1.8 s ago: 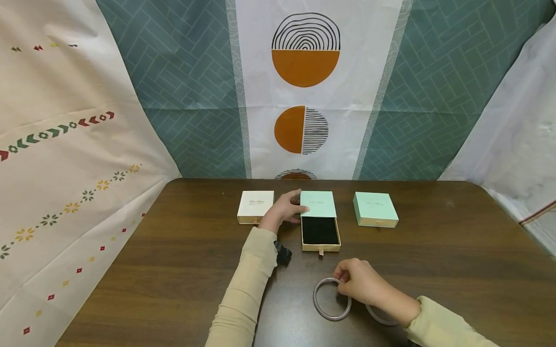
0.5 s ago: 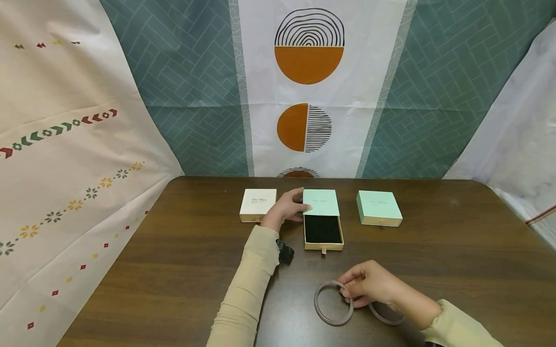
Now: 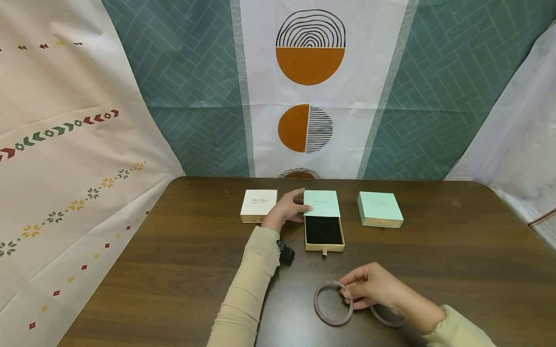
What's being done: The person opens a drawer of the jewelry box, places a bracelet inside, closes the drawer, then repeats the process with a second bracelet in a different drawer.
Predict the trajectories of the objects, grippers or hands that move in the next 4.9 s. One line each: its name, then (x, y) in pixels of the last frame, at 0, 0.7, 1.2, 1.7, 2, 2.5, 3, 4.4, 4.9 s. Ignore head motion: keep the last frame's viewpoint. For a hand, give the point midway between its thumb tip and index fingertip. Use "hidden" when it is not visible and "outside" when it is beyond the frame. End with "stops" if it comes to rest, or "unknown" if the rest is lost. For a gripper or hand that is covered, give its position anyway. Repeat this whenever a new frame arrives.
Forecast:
pale purple bangle bracelet: (333, 303) (331, 292) (325, 282) (325, 273) (322, 265) (317, 255) (317, 243) (327, 227) (327, 226)
right hand: (338, 292) (335, 283) (330, 273) (332, 264) (329, 257) (325, 247) (324, 237) (337, 222) (337, 221)

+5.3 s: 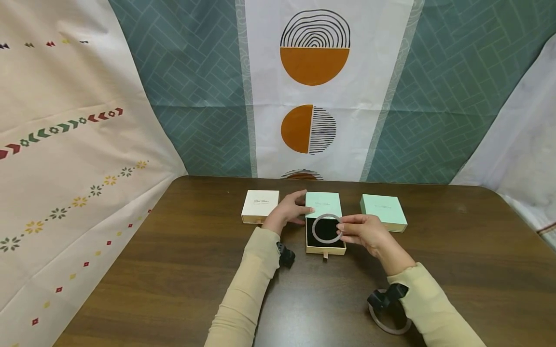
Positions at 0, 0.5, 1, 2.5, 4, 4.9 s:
right hand: (336, 223) (335, 224) (334, 224) (335, 227) (338, 225) (328, 231)

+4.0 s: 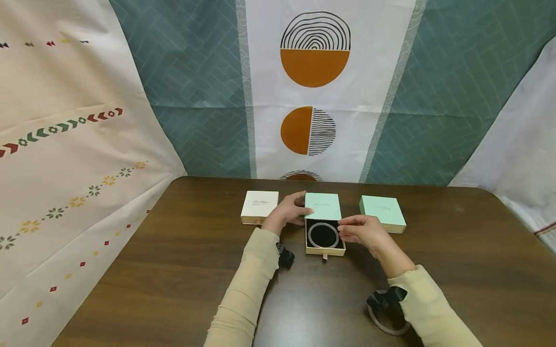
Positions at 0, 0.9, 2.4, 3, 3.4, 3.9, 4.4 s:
right hand: (337, 226) (327, 232) (320, 268) (319, 266) (317, 264) (317, 261) (317, 259)

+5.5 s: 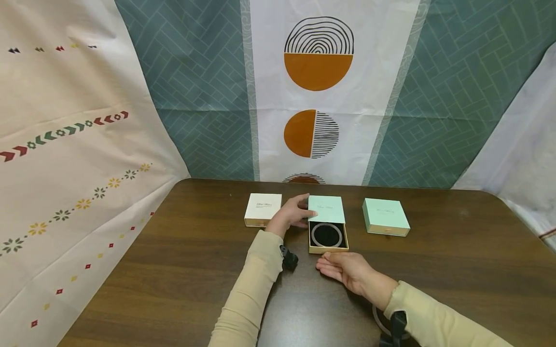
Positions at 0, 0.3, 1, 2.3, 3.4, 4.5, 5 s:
black-lined drawer of mint jewelry box: (328, 237) (328, 235) (328, 233) (328, 229) (327, 228) stops
right hand: (322, 257) (321, 252) (322, 249) (322, 240) (323, 234) (321, 231) (321, 229)

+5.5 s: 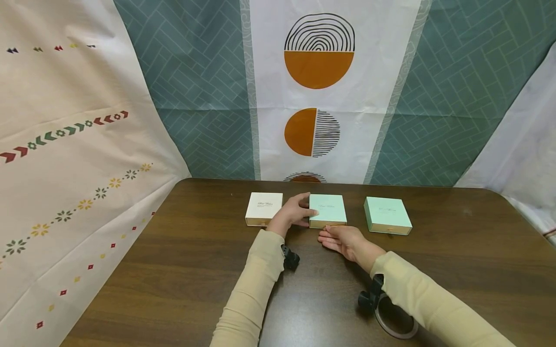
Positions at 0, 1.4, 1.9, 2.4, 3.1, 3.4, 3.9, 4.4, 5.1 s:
left hand: (312, 202) (313, 203) (311, 204) (309, 204) (313, 193) (322, 193) (340, 199) (357, 211) (375, 231)
right hand: (323, 227) (321, 230) (320, 231) (327, 229) (349, 213) (360, 205) (379, 193) (395, 187) (406, 189)

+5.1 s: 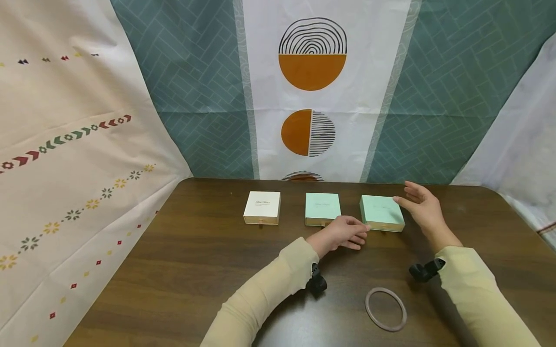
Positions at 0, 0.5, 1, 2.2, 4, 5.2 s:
left hand: (368, 228) (377, 230) (382, 233) (392, 232) stops
right hand: (399, 188) (399, 195) (394, 198) (390, 202) stops

